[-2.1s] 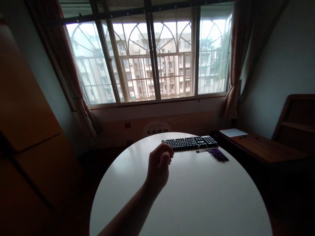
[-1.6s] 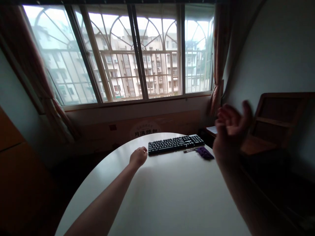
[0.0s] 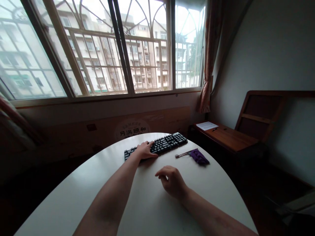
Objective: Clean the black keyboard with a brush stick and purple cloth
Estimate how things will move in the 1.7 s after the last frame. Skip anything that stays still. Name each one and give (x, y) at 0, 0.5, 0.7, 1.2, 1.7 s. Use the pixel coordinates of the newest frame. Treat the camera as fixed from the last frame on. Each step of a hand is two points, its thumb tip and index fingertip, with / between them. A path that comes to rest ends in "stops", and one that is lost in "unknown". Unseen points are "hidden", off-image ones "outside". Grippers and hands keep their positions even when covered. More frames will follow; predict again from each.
black keyboard: (157, 147) (128, 162) (117, 169) (93, 195) (92, 195)
left hand: (158, 157)/(155, 142) (126, 172)/(125, 154) (112, 183)/(115, 161) (77, 214)/(92, 179) (78, 210)/(90, 179)
right hand: (162, 176)/(155, 178) (161, 182)/(155, 183) (162, 181)/(155, 183) (163, 182)/(156, 183) (195, 157)/(190, 144)

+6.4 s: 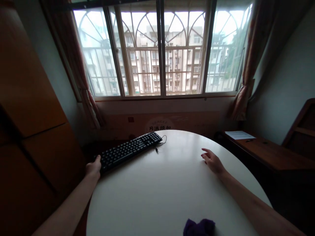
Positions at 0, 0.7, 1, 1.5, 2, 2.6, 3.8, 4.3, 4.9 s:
black keyboard: hidden (131, 154) (130, 155) (130, 155) (130, 155) (130, 155) (131, 153) (131, 150) (140, 142)
right hand: (203, 154)/(202, 149) (202, 156)/(199, 153) (198, 156)/(195, 155) (196, 159)/(192, 157) (196, 158)/(192, 157) (197, 158)/(192, 156) (196, 158)/(192, 157) (189, 161)/(184, 160) (154, 167)/(151, 160)

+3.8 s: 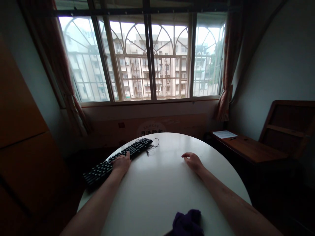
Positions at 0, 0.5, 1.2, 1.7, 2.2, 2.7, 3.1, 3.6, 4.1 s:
black keyboard: (121, 158) (122, 155) (131, 146) (141, 146) (149, 153) (154, 158) (163, 164) (164, 167) (163, 167)
left hand: (129, 159)/(128, 153) (125, 155)/(127, 151) (131, 150)/(130, 144) (138, 153)/(139, 145) (145, 158)/(150, 152) (148, 164)/(156, 158) (154, 173)/(164, 164) (158, 179)/(165, 168) (135, 157)/(135, 156)
right hand: (186, 157)/(182, 157) (179, 161)/(175, 160) (146, 170)/(142, 164) (170, 149)/(169, 148) (193, 143)/(194, 144) (199, 138)/(192, 138) (195, 146)/(191, 146) (191, 150)/(189, 151) (191, 150)/(189, 151)

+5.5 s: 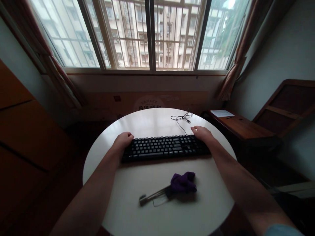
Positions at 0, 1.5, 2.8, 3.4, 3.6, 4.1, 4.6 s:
purple cloth: (184, 183) (184, 183) (184, 182) (193, 160) (182, 159) (167, 153) (161, 151)
white brush stick: (157, 193) (157, 188) (177, 167) (192, 136) (184, 136) (175, 136) (169, 145)
black wire keycap puller: (170, 193) (170, 193) (170, 193) (170, 186) (172, 195) stops
left hand: (132, 137)/(133, 140) (139, 129)/(139, 132) (161, 191)/(158, 187) (159, 189)/(163, 190) (164, 187)/(163, 187) (160, 148)/(164, 147) (163, 144)/(163, 148)
right hand: (191, 128)/(193, 130) (168, 181)/(167, 182) (193, 178)/(184, 173) (192, 150)/(189, 147) (182, 149)/(181, 145) (171, 144)/(172, 143) (164, 154)/(167, 147)

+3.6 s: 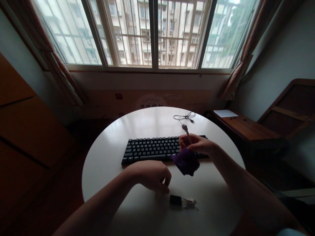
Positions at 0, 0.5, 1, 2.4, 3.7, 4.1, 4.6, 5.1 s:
purple cloth: (186, 162) (171, 155) (164, 152) (171, 143) (172, 177) (171, 177) (173, 179) (170, 181)
white brush stick: (188, 136) (178, 137) (172, 145) (192, 128) (185, 167) (177, 175) (182, 167) (165, 162)
left hand: (167, 191)/(166, 191) (163, 150)/(167, 148) (166, 145)/(166, 150) (167, 145)/(165, 150) (152, 187)/(153, 174) (145, 180)/(151, 176) (146, 180)/(147, 182) (138, 134)/(138, 137)
right hand: (187, 151)/(185, 147) (175, 146)/(175, 144) (167, 155)/(170, 148) (179, 139)/(176, 142) (196, 181)/(192, 173) (193, 183)/(189, 175) (196, 175)/(195, 172) (175, 162)/(162, 162)

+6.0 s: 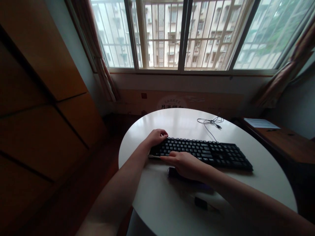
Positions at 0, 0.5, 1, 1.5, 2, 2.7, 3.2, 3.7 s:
white brush stick: (160, 158) (164, 158) (185, 158) (171, 159) (211, 166) (215, 168) (290, 183) (238, 172)
right hand: (174, 162)/(159, 159) (175, 163)/(167, 163) (193, 159)/(184, 161) (182, 163)/(172, 162) (226, 173)/(210, 167) (229, 185)/(215, 169) (307, 200)/(289, 185) (260, 193)/(242, 175)

